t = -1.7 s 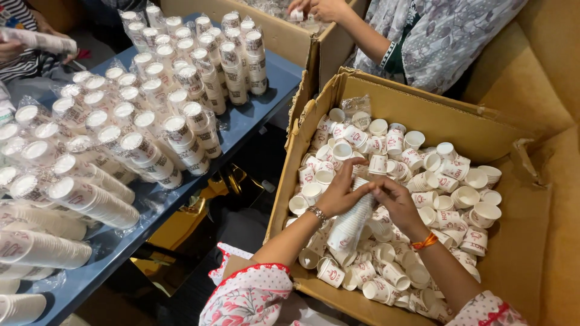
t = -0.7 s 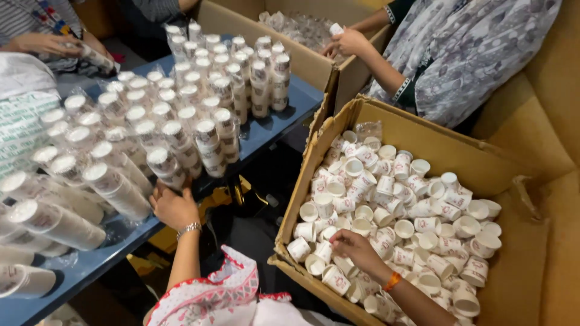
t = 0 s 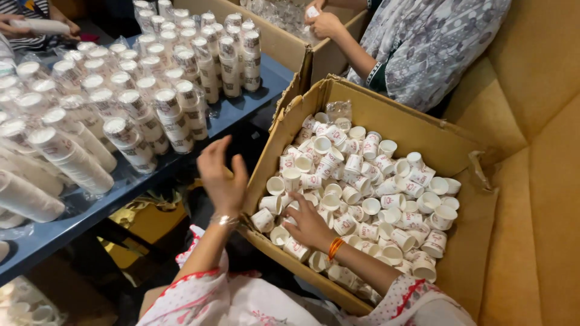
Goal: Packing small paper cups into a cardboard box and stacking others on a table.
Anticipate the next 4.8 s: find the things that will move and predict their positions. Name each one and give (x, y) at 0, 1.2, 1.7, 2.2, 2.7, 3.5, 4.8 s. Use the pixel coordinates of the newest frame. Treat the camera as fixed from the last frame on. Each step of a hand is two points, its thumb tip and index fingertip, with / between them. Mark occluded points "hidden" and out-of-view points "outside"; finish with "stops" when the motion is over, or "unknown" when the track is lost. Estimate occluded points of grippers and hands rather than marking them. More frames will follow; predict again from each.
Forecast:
stack of nested white paper cups: hidden hidden hidden (319, 169) (314, 178) (320, 152) (311, 151)
left hand: (237, 161)/(223, 143) (331, 209)/(319, 195) (332, 195)/(321, 183) (322, 173)/(318, 168) (320, 177)/(320, 164) (332, 153)/(330, 145) (320, 152)/(313, 139)
right hand: (289, 227)/(290, 215) (329, 195)/(329, 177) (330, 193)/(326, 184) (325, 174)/(328, 169) (330, 174)/(318, 179) (340, 171)/(336, 169) (323, 174)/(327, 154)

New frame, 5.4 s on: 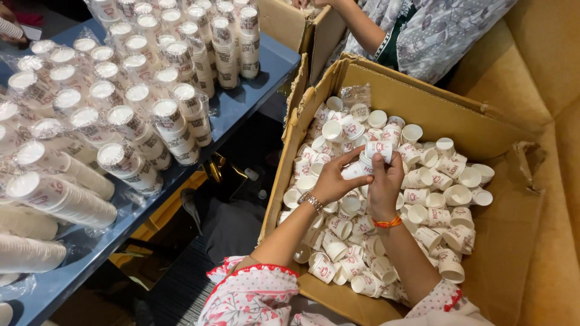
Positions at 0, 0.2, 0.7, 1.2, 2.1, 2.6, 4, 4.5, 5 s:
stack of nested white paper cups: (359, 168) (352, 164) (331, 153) (324, 152) (346, 164) (323, 153) (356, 181) (346, 171) (347, 165)
left hand: (371, 182)/(364, 147) (365, 175)/(360, 149) (347, 162)/(344, 144) (334, 149)/(329, 140) (357, 177)/(347, 145) (337, 158)/(318, 135) (342, 200)/(356, 167) (349, 182)/(343, 149) (347, 180)/(341, 148)
right hand: (379, 155)/(379, 153) (386, 155)/(383, 154) (364, 161)/(354, 156) (319, 205)/(317, 182) (357, 164)/(355, 151) (337, 184)/(339, 167) (375, 180)/(369, 163) (387, 146)/(381, 145) (373, 152)/(364, 147)

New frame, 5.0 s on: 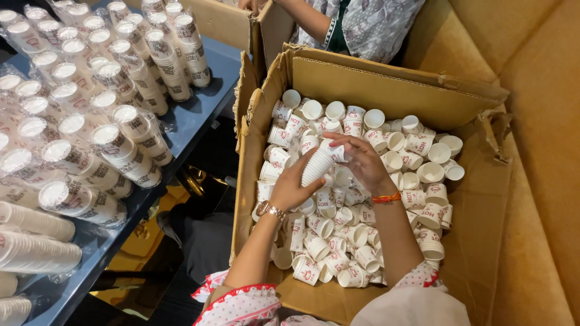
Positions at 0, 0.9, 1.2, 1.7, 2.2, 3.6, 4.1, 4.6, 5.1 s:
stack of nested white paper cups: (319, 165) (296, 148) (310, 161) (313, 162) (301, 163) (317, 156) (310, 169) (316, 171) (332, 188)
left hand: (322, 180)/(312, 147) (308, 162)/(284, 134) (315, 171)/(296, 139) (322, 184)/(310, 145) (314, 175)/(296, 142) (282, 164)/(274, 150) (283, 163)/(277, 152) (273, 171)/(269, 141) (275, 156)/(264, 145)
right hand: (343, 147)/(333, 143) (311, 152)/(312, 132) (338, 138)/(337, 131) (341, 145)/(334, 146) (361, 156)/(365, 134) (308, 169)/(302, 154) (308, 180)/(301, 165) (318, 182)/(301, 166) (347, 206)/(320, 187)

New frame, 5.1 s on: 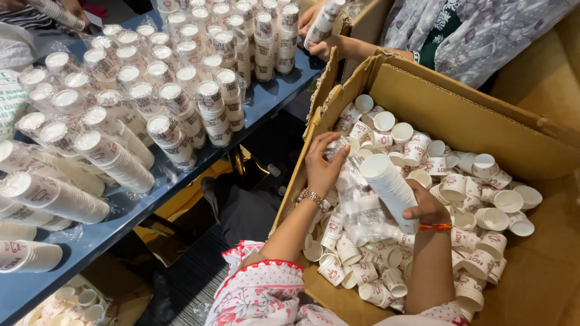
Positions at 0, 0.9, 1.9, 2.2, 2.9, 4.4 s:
stack of nested white paper cups: (391, 192) (392, 161) (431, 153) (435, 158) (441, 163) (374, 159)
clear plastic sleeve: (359, 199) (357, 144) (367, 152) (364, 149) (361, 141) (369, 152)
left hand: (346, 147)/(339, 134) (362, 162)/(365, 153) (364, 167)/(372, 149) (371, 179)/(382, 159) (367, 171)/(367, 148) (365, 176)/(377, 142)
right hand: (403, 212)/(377, 189) (392, 167)/(384, 154) (436, 156)/(412, 147) (424, 167)/(431, 148) (420, 171)/(446, 152) (379, 182)/(393, 154)

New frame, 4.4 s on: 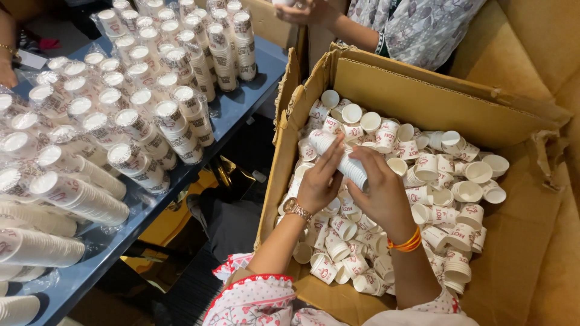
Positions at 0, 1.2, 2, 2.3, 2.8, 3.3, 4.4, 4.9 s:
stack of nested white paper cups: (340, 158) (336, 163) (337, 162) (327, 159) (327, 175) (331, 186) (327, 182) (298, 175)
clear plastic sleeve: (333, 152) (334, 161) (337, 162) (327, 159) (327, 175) (331, 186) (327, 182) (298, 175)
left hand: (336, 175)/(340, 141) (330, 170)/(327, 167) (341, 178)/(326, 176) (345, 181)/(335, 187) (354, 196)/(352, 191) (357, 199)/(360, 193) (338, 184)/(337, 168) (273, 148)/(272, 141)
right hand: (347, 180)/(355, 150) (358, 178)/(354, 161) (360, 176)/(363, 169) (353, 173)/(357, 173) (370, 172)/(370, 172) (373, 178)/(373, 175) (341, 185)/(339, 154) (313, 213)/(309, 162)

